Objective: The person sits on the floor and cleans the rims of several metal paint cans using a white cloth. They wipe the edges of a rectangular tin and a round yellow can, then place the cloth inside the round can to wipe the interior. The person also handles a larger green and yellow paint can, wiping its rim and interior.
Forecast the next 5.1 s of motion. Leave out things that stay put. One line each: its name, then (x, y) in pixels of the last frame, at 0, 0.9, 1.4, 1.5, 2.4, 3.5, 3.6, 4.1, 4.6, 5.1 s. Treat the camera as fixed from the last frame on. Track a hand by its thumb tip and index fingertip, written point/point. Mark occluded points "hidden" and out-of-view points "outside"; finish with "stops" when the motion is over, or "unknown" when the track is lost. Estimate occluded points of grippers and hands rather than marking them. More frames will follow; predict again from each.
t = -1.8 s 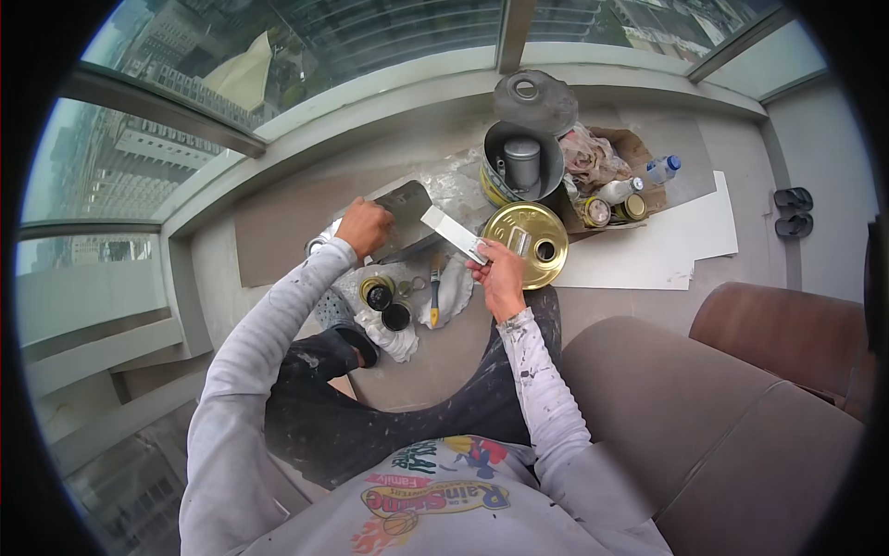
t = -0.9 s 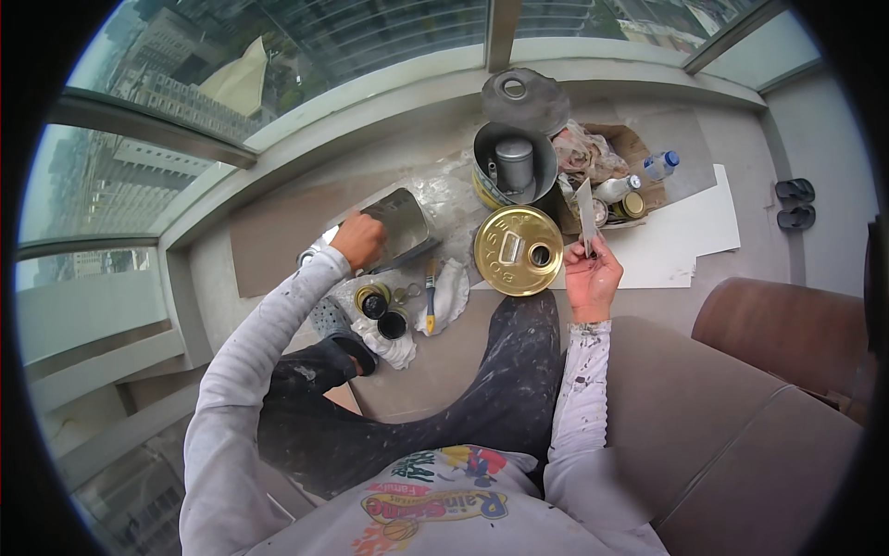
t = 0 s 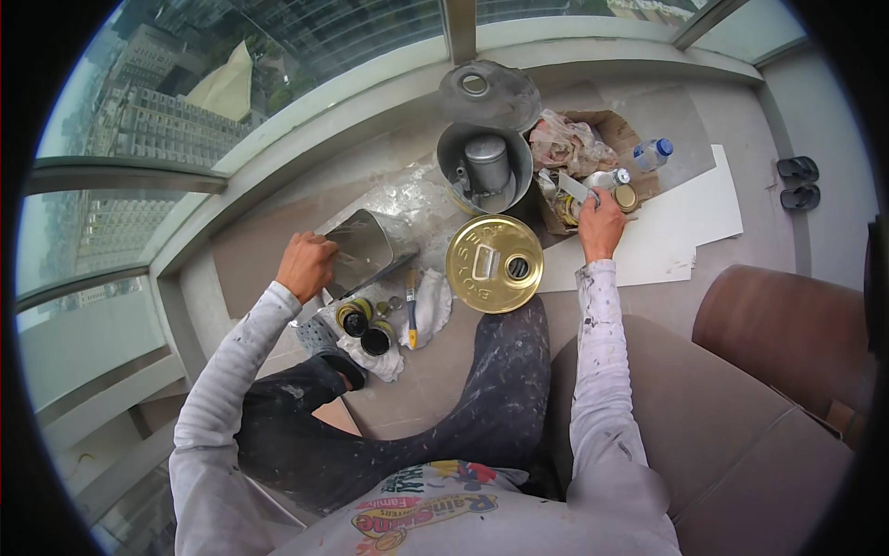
flat metal scraper: (578, 190) (553, 193) hidden hidden hidden hidden hidden hidden hidden hidden
left hand: (330, 256)/(333, 253) (341, 262)/(344, 252) (339, 258)/(341, 250) (328, 269)/(331, 260) (186, 276)/(181, 284) (209, 265)/(201, 272) (208, 264)/(199, 270) (217, 268)/(205, 274) (225, 260)/(212, 266) (229, 274)/(226, 268)
right hand: (591, 195)/(593, 186) (552, 202)/(560, 196) (360, 259)/(352, 241) (343, 262)/(338, 251) (364, 243)/(374, 237) (370, 261)/(358, 261) (370, 262)/(353, 263) (380, 254)/(358, 255) (376, 256)/(347, 256) (376, 267)/(350, 265)

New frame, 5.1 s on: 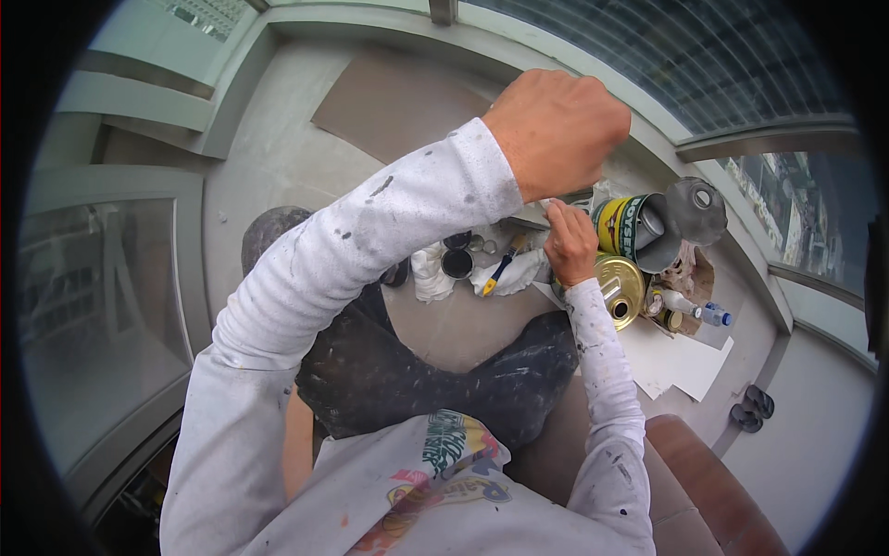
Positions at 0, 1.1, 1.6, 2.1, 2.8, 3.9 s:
rectangular cut-open metal tin: (529, 213) (529, 213) (529, 213) (535, 191) (534, 180) (530, 202)
left hand: (575, 145)/(576, 137) (605, 147)/(586, 128) (542, 140)/(546, 135) (518, 197)/(501, 185) (539, 144)/(544, 139) (536, 84)/(533, 80)
right hand: (556, 226)/(550, 208) (563, 208)/(560, 197) (543, 189)/(543, 188) (553, 211)/(547, 203) (553, 200)/(547, 194) (556, 204)/(553, 197)

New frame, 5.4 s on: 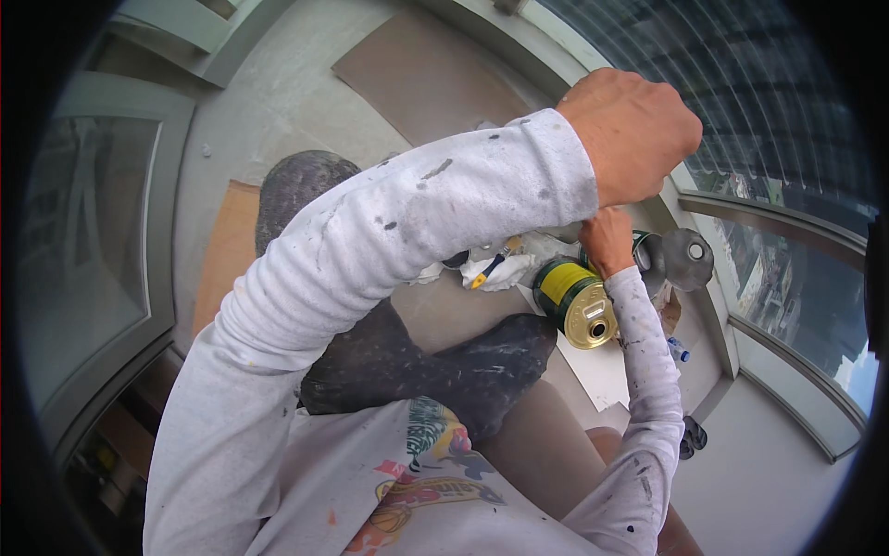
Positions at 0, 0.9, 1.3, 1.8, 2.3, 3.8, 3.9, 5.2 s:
left hand: (644, 158)/(640, 145) (644, 155)/(656, 158) (647, 161)/(661, 159) (642, 164)/(657, 166) (644, 170)/(650, 165) (613, 169)/(617, 121) (618, 172)/(623, 124) (617, 169)/(622, 116)
right hand: (591, 216)/(589, 208) (600, 205)/(595, 192) (611, 206)/(606, 198) (577, 187)/(576, 178) (562, 194)/(563, 183) (571, 214)/(568, 202) (571, 213)/(568, 201) (557, 211)/(559, 203)

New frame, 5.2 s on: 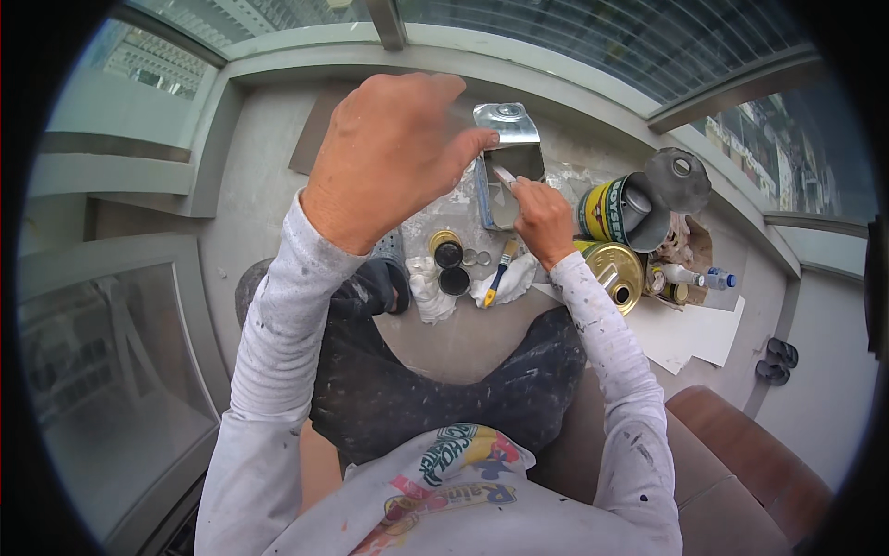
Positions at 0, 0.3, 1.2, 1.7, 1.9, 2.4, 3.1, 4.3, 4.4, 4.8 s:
paint-stained stirring tool: (506, 177) (516, 182) (496, 184) (506, 169) (508, 166) (506, 198) hidden (525, 175) (523, 184) (504, 217)
left hand: (482, 138)/(458, 89) (463, 140)/(441, 87) (480, 171)/(466, 123) (504, 179)/(496, 131) (507, 179)/(500, 132) (512, 162)/(494, 119) (480, 143)/(444, 135) (484, 137)/(454, 130) (482, 140)/(450, 134) (496, 168)/(471, 140)
right hand: (520, 201)/(516, 193) (533, 199)/(530, 196) (514, 190)/(511, 183) (523, 180)/(519, 173) (523, 183)/(518, 176) (518, 191)/(514, 187) (527, 187)/(525, 179) (526, 184)/(528, 180) (529, 187)/(531, 179) (485, 269)/(483, 262)

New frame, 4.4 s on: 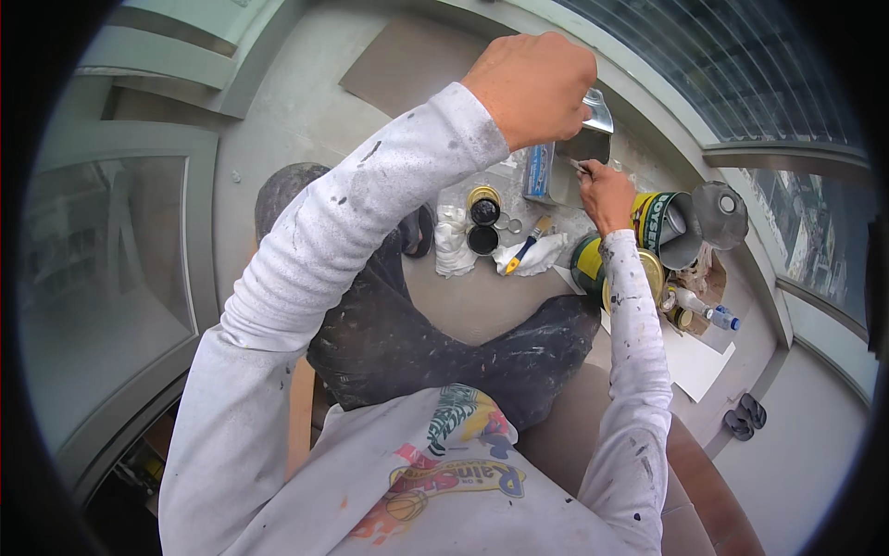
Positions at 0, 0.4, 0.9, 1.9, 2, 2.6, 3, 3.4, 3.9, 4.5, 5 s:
paint-stained stirring tool: (575, 165) (554, 191) stops
small yellow can with gold top: (483, 203) (483, 203) (483, 203) (483, 203) (483, 203) (483, 203) (483, 203) (483, 203) (483, 203) (477, 201) (496, 217)
small round paint-stained lid: (485, 211) (485, 211) (484, 221) (481, 240) (482, 236) (484, 235) (480, 240) stops
left hand: (584, 110)/(553, 93) (590, 141)/(573, 106) (569, 122)/(560, 110) (568, 125)/(568, 116) (574, 134)/(555, 114) (497, 170)/(494, 157) (473, 236)/(454, 241) (468, 235)/(444, 234) (470, 231)/(446, 210) (468, 238)/(441, 221) (453, 218)/(444, 219)
right hand: (583, 170)/(586, 163) (516, 236)/(515, 228) (504, 216)/(499, 217) (480, 259)/(482, 252) (479, 259)/(481, 249) (480, 252)/(485, 244) (488, 241)/(505, 234) (483, 246)/(499, 249) (490, 237)/(510, 234) (456, 209)/(481, 187) (486, 230)/(511, 201)

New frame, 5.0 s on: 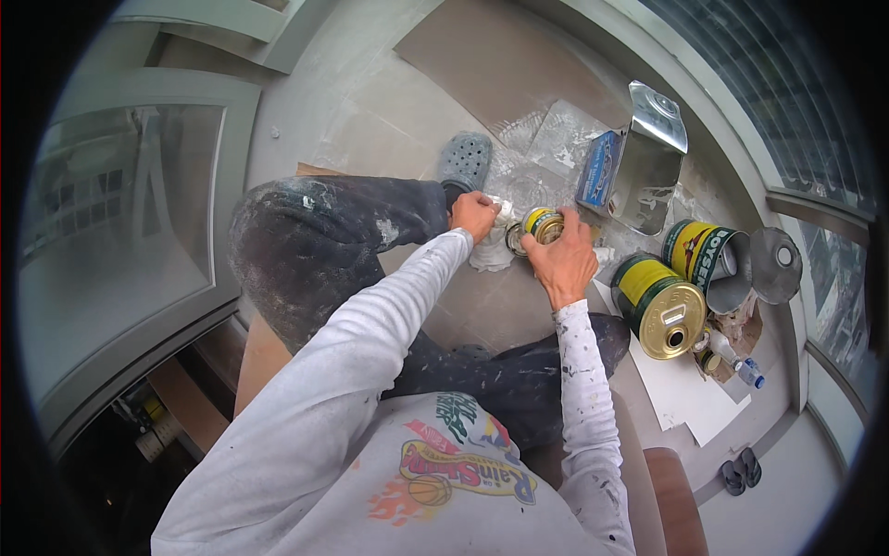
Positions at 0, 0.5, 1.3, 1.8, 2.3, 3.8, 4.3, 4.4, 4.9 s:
small yellow can with gold top: (543, 225) (550, 272) (727, 419) (769, 342) (752, 325) (755, 332) stops
small paint-smeared yellow and green can: (517, 238) (517, 238) (506, 253) (607, 301) (638, 301) (742, 331) (712, 309) (711, 305) (704, 304)
small round paint-stained lid: (517, 238) (517, 238) (482, 254) hidden hidden hidden hidden hidden hidden
left hand: (498, 208)/(488, 207) (515, 208)/(491, 210) (505, 256)/(490, 210) (573, 307)/(607, 225) (589, 312)/(634, 242) (727, 352)/(754, 351) (708, 321)/(726, 325) (707, 320)/(726, 323) (703, 328)/(725, 329)
right hand: (530, 234)/(564, 206) (537, 278)/(570, 254) (723, 410)/(723, 416) (756, 331)/(772, 335) (739, 322)/(759, 322) (697, 347)/(698, 359) (692, 354)/(695, 360) (692, 356)/(695, 362) (701, 374)/(700, 382)

